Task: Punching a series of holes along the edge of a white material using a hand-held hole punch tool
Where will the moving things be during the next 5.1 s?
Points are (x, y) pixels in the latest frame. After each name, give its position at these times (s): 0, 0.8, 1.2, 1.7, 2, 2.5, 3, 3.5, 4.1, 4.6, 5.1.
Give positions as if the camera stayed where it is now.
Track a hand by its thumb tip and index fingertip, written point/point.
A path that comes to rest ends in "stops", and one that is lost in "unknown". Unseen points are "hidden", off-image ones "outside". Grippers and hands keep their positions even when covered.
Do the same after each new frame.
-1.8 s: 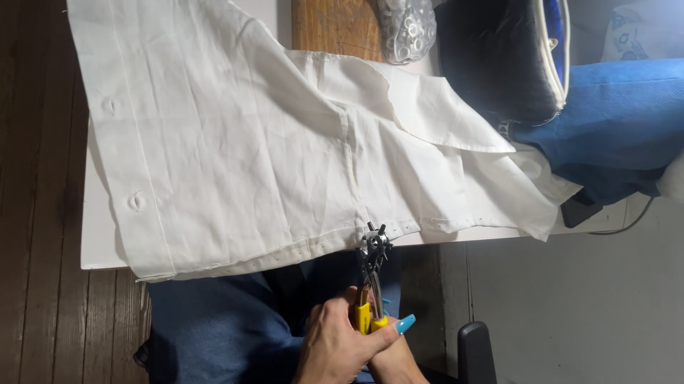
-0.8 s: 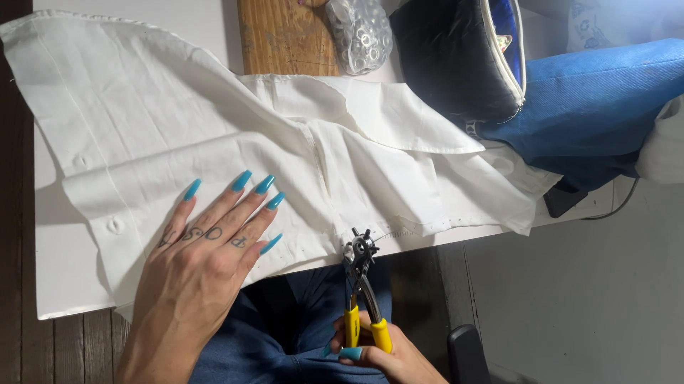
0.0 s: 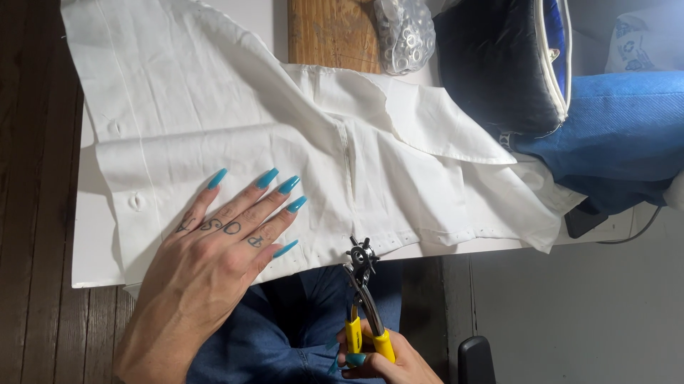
yellow-handled revolving hole punch pliers: (362, 292) (360, 298) (355, 288) (366, 287) (370, 285) (390, 276) (370, 278) (370, 278) (367, 280) (368, 283) (351, 286)
white shirt fabric: (310, 165) (307, 174) (307, 174) (307, 174) (307, 174) (323, 150) stops
left hand: (282, 243)/(297, 206) (280, 302)/(266, 286) (370, 326)/(345, 328) (383, 324)/(354, 330) (387, 323)/(361, 330) (272, 226)/(316, 194) (276, 238)/(315, 205) (271, 238)/(312, 206) (271, 235)/(314, 207) (274, 240)/(312, 213) (261, 233)/(307, 213)
right hand: (366, 357)/(337, 343) (343, 358)/(347, 358) (340, 352)/(349, 352) (346, 354)/(346, 340) (345, 346)/(343, 323) (379, 347)/(366, 335) (371, 345)/(355, 333) (373, 341)/(354, 335) (351, 340)/(361, 344) (344, 339)/(342, 334) (349, 361)/(325, 333)

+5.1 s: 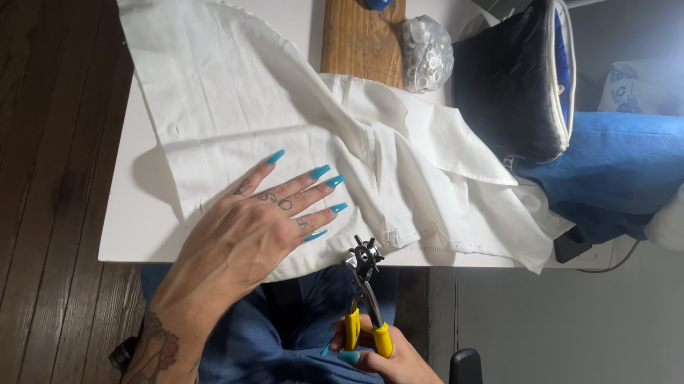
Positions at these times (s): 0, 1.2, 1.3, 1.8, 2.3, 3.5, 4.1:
yellow-handled revolving hole punch pliers: (362, 288) (362, 288) (362, 288) (361, 287) (359, 288) (401, 285) (384, 285)
white shirt fabric: (347, 160) (346, 160) (347, 161) (346, 159) (345, 160) (365, 154) (360, 153)
left hand: (289, 227)/(336, 212) (288, 229)/(330, 211) (288, 231)/(332, 213) (292, 228)/(330, 213) (293, 236)/(333, 212) (330, 221)/(372, 204) (330, 222)/(371, 202)
right hand: (358, 360)/(334, 332) (349, 348)/(338, 339) (350, 347)/(340, 338) (358, 346)/(336, 336) (330, 343)/(350, 351) (394, 357)/(363, 332) (381, 359)/(351, 337)

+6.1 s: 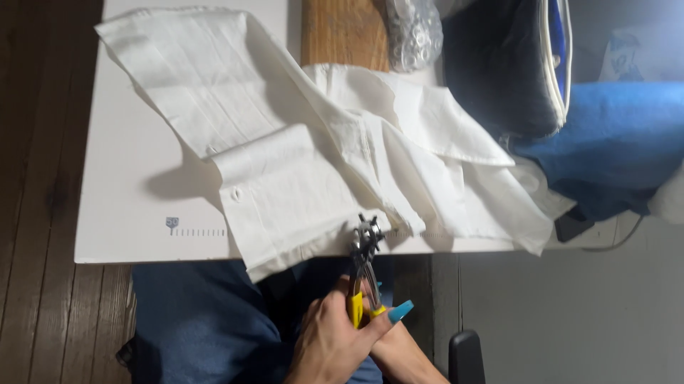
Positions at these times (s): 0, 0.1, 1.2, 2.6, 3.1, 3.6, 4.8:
white shirt fabric: (347, 149) (347, 149) (346, 141) (345, 142) (345, 142) (345, 142) (349, 134)
left hand: (390, 314)/(363, 300) (367, 307)/(343, 289) (271, 235)/(278, 197) (373, 309)/(336, 281) (381, 289)/(357, 303) (396, 299)/(354, 313) (288, 216)/(317, 180)

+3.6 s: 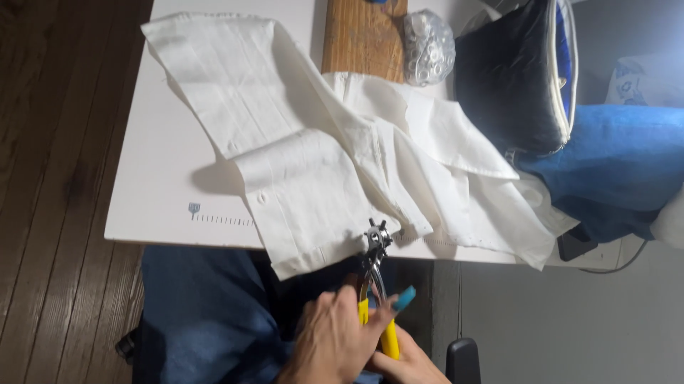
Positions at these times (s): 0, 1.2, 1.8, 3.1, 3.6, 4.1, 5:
yellow-handled revolving hole punch pliers: (373, 273) (362, 271) (360, 277) (360, 280) (378, 281) (378, 292) (357, 292)
left hand: (400, 303)/(357, 316) (301, 218)/(329, 186) (317, 259)/(308, 266) (390, 318)/(382, 306) (309, 259)/(308, 267) (311, 274)/(301, 262) (313, 266)/(304, 262)
right hand: (366, 360)/(358, 342) (358, 338)/(342, 328) (355, 338)/(341, 329) (350, 336)/(341, 316) (384, 346)/(346, 328) (374, 352)/(355, 355) (361, 348)/(358, 349)

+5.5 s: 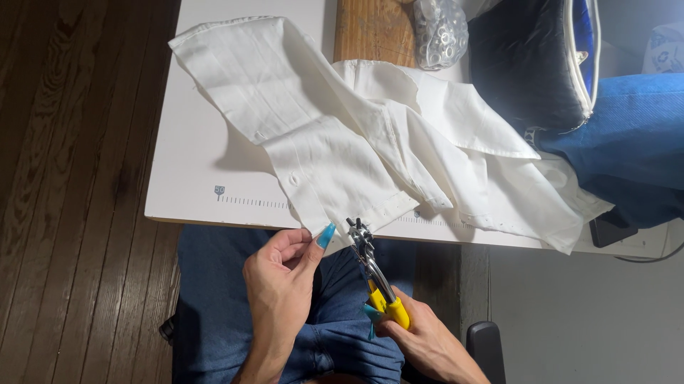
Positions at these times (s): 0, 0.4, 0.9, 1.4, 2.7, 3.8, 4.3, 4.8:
yellow-handled revolving hole punch pliers: (372, 268) (366, 271) (355, 272) (366, 253) (352, 283) (342, 279) (356, 279) (352, 279)
left hand: (327, 239)/(316, 238) (343, 265)/(325, 247) (397, 320)/(375, 293) (334, 260)/(330, 243) (306, 252)/(314, 251) (361, 314)/(341, 286) (376, 320)/(351, 293) (373, 313)/(340, 278)
right hand: (377, 320)/(377, 318) (359, 328)/(364, 323) (356, 324)/(352, 318) (349, 334)/(343, 315) (358, 342)/(335, 319) unknown

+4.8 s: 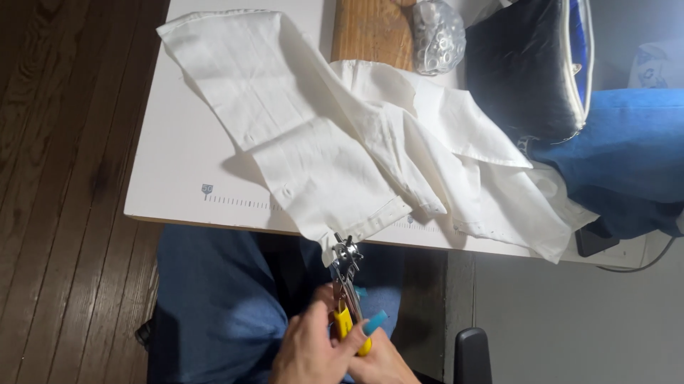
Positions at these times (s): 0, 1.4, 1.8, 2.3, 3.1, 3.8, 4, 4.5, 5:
yellow-handled revolving hole punch pliers: (346, 286) (377, 294) (372, 272) (370, 271) (370, 272) (367, 272) (365, 271) (368, 265) (366, 273)
white shirt fabric: (376, 142) (367, 150) stops
left hand: (367, 322)/(334, 285) (321, 250)/(301, 233) (317, 251)/(296, 232) (314, 252)/(294, 235) (313, 250)/(294, 236) (313, 249)/(293, 233) (314, 249)/(293, 232) (384, 304)/(360, 280) (386, 307)/(352, 288)
right hand: (327, 354)/(324, 339) (377, 358)/(352, 347) (375, 335)/(354, 303) (368, 327)/(359, 328) (365, 330)/(355, 337) (365, 325)/(358, 323) (363, 325)/(360, 324) (349, 330)/(351, 318) (350, 328)/(353, 316)

